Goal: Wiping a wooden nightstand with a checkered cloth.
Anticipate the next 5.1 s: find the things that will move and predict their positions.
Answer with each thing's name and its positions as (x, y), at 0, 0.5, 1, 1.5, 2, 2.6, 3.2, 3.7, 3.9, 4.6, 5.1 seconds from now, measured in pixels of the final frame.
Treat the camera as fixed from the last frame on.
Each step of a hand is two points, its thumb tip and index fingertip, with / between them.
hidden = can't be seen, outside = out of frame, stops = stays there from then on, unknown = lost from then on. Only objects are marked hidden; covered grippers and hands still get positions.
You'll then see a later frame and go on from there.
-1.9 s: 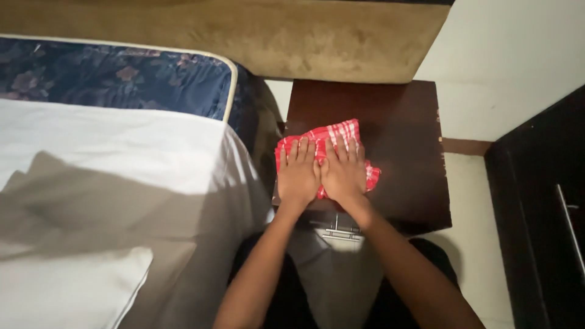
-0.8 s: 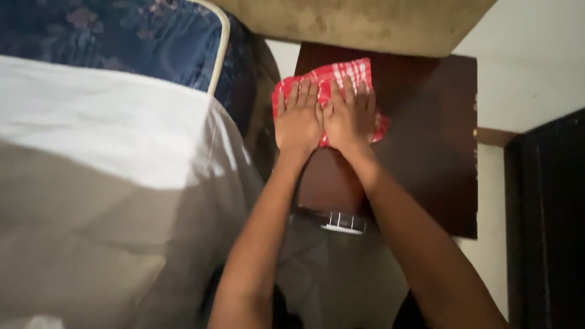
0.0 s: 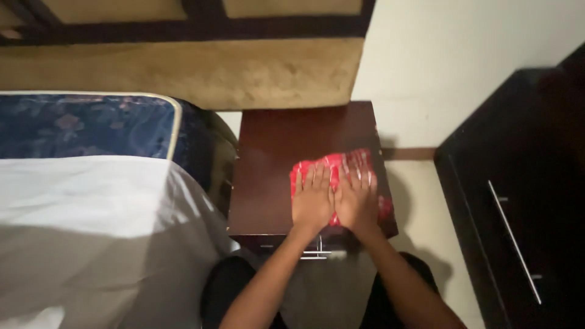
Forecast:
red and white checkered cloth: (337, 188) (349, 139) (352, 128) (323, 195) (316, 150) (323, 147) (293, 193) (282, 145) (279, 138) (282, 193) (277, 180)
left hand: (332, 189)/(325, 168) (345, 139)/(340, 120) (352, 127)/(342, 111) (317, 198)/(313, 175) (310, 152)/(304, 135) (315, 150)/(312, 131) (286, 196)/(283, 177) (274, 146)/(271, 131) (271, 134)/(270, 119) (276, 195)/(269, 176) (268, 184)/(259, 165)
right hand: (337, 186)/(343, 161) (347, 139)/(355, 119) (354, 125)/(362, 108) (322, 196)/(326, 173) (317, 150)/(322, 129) (322, 145)/(329, 128) (293, 195)/(293, 172) (279, 146)/(285, 128) (279, 136)/(283, 120) (278, 195)/(283, 174) (277, 181)/(274, 162)

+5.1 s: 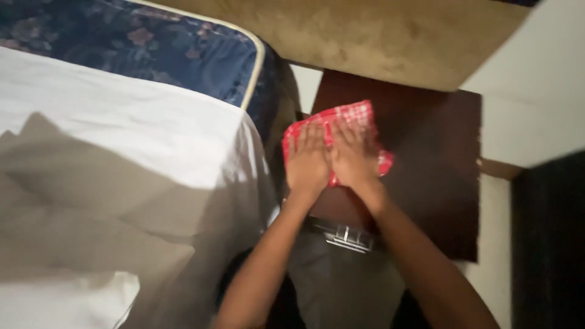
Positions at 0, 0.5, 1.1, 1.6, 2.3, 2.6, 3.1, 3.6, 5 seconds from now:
red and white checkered cloth: (334, 144) (341, 127) (378, 185) (407, 132) (408, 142) (406, 190) (419, 153) (432, 113) (389, 112)
left hand: (323, 147)/(316, 123) (333, 129)/(327, 107) (370, 187)/(366, 161) (399, 133)/(398, 110) (402, 139)/(400, 116) (396, 190)/(397, 163) (411, 152)/(411, 128) (430, 110)/(427, 89) (386, 110)/(382, 88)
right hand: (333, 146)/(334, 122) (338, 130)/(345, 108) (379, 187)/(388, 160) (405, 130)/(418, 107) (407, 140)/(424, 118) (405, 190)/(421, 167) (420, 153)/(435, 129) (435, 111)/(448, 94) (386, 116)/(398, 97)

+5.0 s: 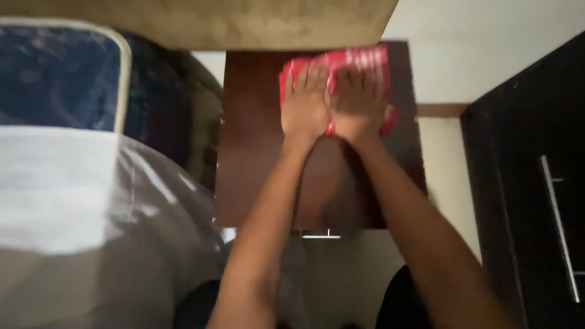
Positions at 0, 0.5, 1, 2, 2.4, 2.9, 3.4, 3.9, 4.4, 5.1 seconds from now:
red and white checkered cloth: (335, 92) (332, 138) (307, 195) (282, 126) (290, 193) (277, 143) (275, 121) (331, 211) (333, 156) (333, 127)
left hand: (332, 92)/(322, 68) (323, 138)/(316, 112) (297, 200)/(289, 172) (273, 128)/(267, 103) (281, 198)/(271, 169) (265, 145)/(255, 122) (265, 119)/(254, 97) (322, 213)/(311, 183) (323, 156)/(316, 130) (325, 129)/(318, 104)
right hand: (333, 98)/(342, 74) (330, 135)/(344, 105) (303, 199)/(310, 166) (282, 129)/(288, 102) (288, 194)/(292, 163) (273, 146)/(276, 118) (275, 121)/(273, 98) (330, 212)/(335, 181) (330, 156)/(339, 131) (334, 125)/(342, 103)

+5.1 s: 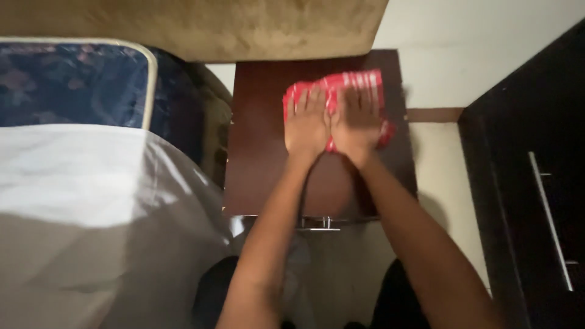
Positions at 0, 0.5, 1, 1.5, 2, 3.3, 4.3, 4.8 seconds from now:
red and white checkered cloth: (335, 111) (367, 188) (373, 128) (370, 96) (344, 179) (289, 133) (342, 117) (350, 103)
left hand: (328, 112)/(322, 90) (358, 187)/(350, 159) (364, 124)/(360, 101) (362, 92)/(359, 72) (336, 180)/(327, 151) (281, 132)/(276, 109) (332, 114)/(330, 91) (338, 104)/(341, 79)
right hand: (337, 109)/(344, 88) (368, 186)/(378, 155) (371, 122)/(383, 98) (370, 91)/(380, 74) (342, 179)/(349, 150) (288, 134)/(294, 110) (341, 111)/(349, 91) (350, 96)/(360, 78)

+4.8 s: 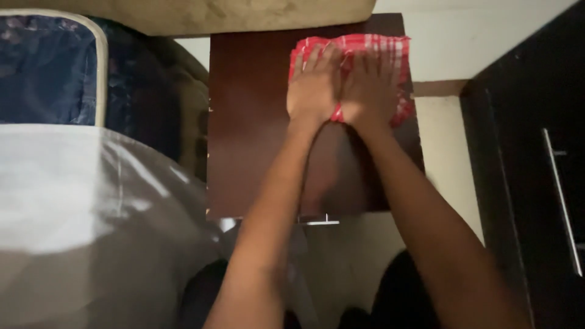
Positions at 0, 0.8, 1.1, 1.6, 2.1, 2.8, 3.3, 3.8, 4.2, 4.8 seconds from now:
red and white checkered cloth: (349, 80) (288, 143) (264, 89) (263, 103) (262, 178) (245, 100) (257, 136) (275, 199) (274, 174) (280, 226)
left hand: (335, 81)/(339, 50) (276, 143)/(271, 116) (252, 88)/(248, 63) (250, 101)/(246, 76) (249, 178)/(238, 151) (234, 97)/(222, 78) (247, 139)/(235, 116) (262, 202)/(254, 174) (262, 176)/(257, 150) (269, 226)/(261, 196)
right hand: (350, 71)/(361, 49) (287, 140)/(294, 110) (264, 89)/(272, 61) (262, 101)/(269, 75) (257, 176)/(261, 144) (242, 96)/(243, 71) (254, 135)/(258, 106) (270, 196)/(277, 164) (268, 172)/(278, 143) (277, 222)/(284, 192)

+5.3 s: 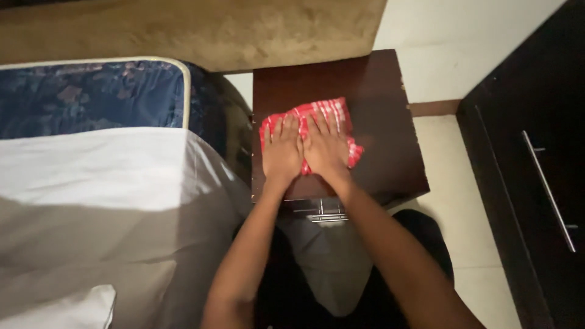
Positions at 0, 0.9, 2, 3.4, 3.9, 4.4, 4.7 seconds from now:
red and white checkered cloth: (309, 136) (372, 140) (376, 130) (292, 106) (328, 161) (355, 163) (352, 130)
left hand: (300, 138)/(294, 118) (369, 138)/(363, 114) (369, 126)/(364, 105) (282, 108)/(275, 92) (320, 159)/(312, 137) (347, 160)/(341, 137) (345, 129)/(337, 109)
right hand: (305, 137)/(310, 115) (368, 138)/(381, 115) (373, 126)/(385, 102) (290, 105)/(292, 87) (323, 159)/(331, 135) (352, 160)/(360, 137) (351, 126)/(356, 104)

